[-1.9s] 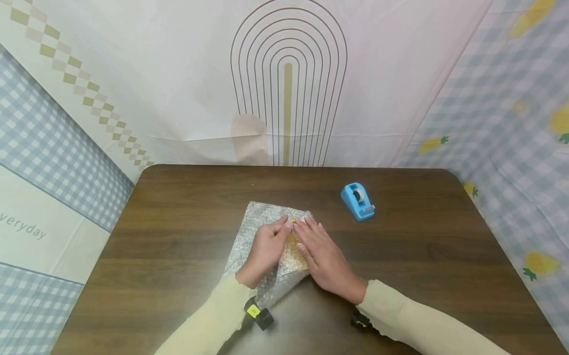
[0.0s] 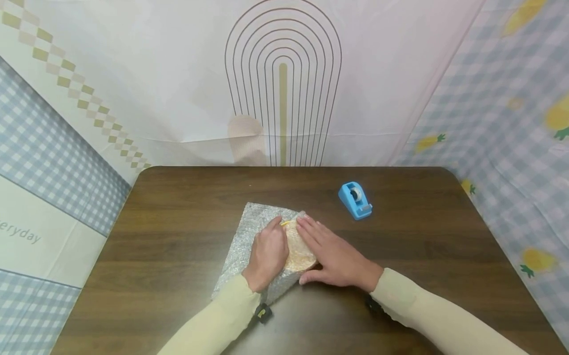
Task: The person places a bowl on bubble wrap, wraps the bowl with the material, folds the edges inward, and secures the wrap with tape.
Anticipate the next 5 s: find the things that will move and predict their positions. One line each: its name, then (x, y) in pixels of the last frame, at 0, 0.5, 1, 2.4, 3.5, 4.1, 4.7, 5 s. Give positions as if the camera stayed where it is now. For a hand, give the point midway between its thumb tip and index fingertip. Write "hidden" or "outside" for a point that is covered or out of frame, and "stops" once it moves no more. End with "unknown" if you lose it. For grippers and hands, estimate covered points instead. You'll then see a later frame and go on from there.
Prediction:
left hand: (285, 233) (287, 234) (277, 219) (245, 203) (257, 204) (271, 212) (280, 223) (283, 228)

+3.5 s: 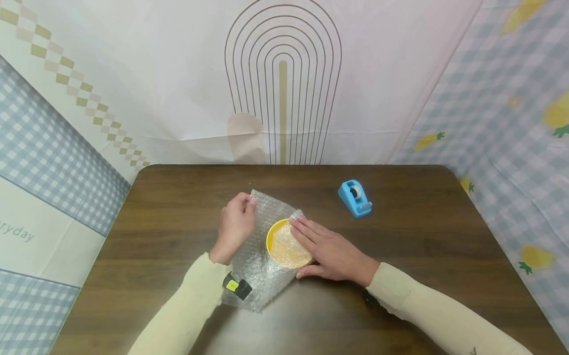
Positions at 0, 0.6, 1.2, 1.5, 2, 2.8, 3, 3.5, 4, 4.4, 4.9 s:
bubble wrap sheet: (261, 252) (270, 252) (275, 252) (275, 254) (274, 254) (272, 255) (271, 256) stops
left hand: (257, 202) (271, 210) (280, 221) (283, 225) (285, 228) (288, 234) (293, 236) (300, 245) (299, 249) (281, 247) (226, 257)

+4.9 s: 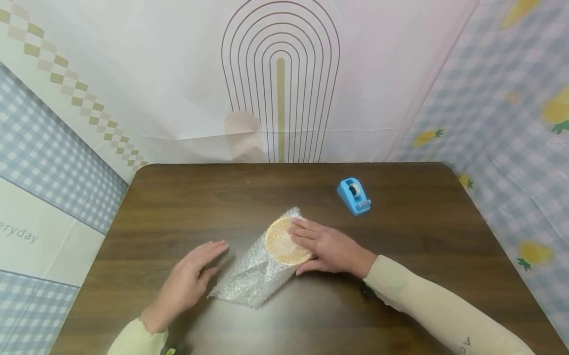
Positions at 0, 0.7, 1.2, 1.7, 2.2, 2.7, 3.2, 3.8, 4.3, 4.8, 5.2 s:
bubble wrap sheet: (269, 258) (271, 258) (271, 258) (273, 256) (278, 252) (283, 244) (286, 242) (287, 242) (288, 241) (291, 239) (291, 238)
left hand: (225, 257) (239, 275) (238, 279) (236, 263) (252, 246) (272, 224) (283, 220) stops

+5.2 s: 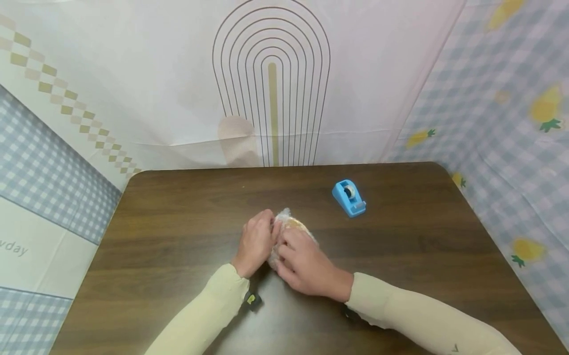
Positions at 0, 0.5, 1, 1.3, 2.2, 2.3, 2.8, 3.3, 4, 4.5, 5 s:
left hand: (278, 223) (279, 223) (278, 223) (277, 222) (278, 223) (278, 224) (279, 248) (283, 251) stops
right hand: (280, 262) (303, 260) (290, 257) (291, 265) (292, 261) (292, 260) (292, 259) (293, 257) (310, 236) (339, 206) (357, 190)

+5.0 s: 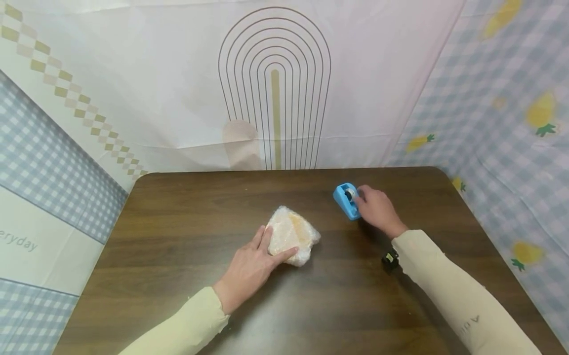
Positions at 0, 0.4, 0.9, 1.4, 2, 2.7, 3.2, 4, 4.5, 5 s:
piece of clear tape: hidden hidden (363, 205) (363, 210) (360, 218) (279, 211) (282, 214) hidden hidden hidden
right hand: (357, 193) (358, 193) (367, 207) (368, 214) (358, 220) (281, 212) (285, 209) (281, 217) (297, 196) (366, 193)

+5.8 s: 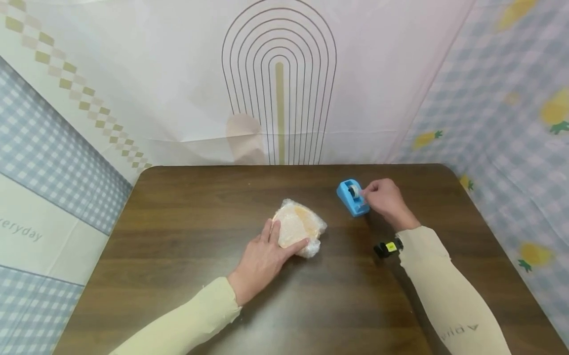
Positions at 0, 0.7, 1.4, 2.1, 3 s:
piece of clear tape: (361, 193) (369, 216) (304, 230) (304, 234) (308, 233)
right hand: (365, 195) (374, 225) (313, 234) (313, 239) (314, 239)

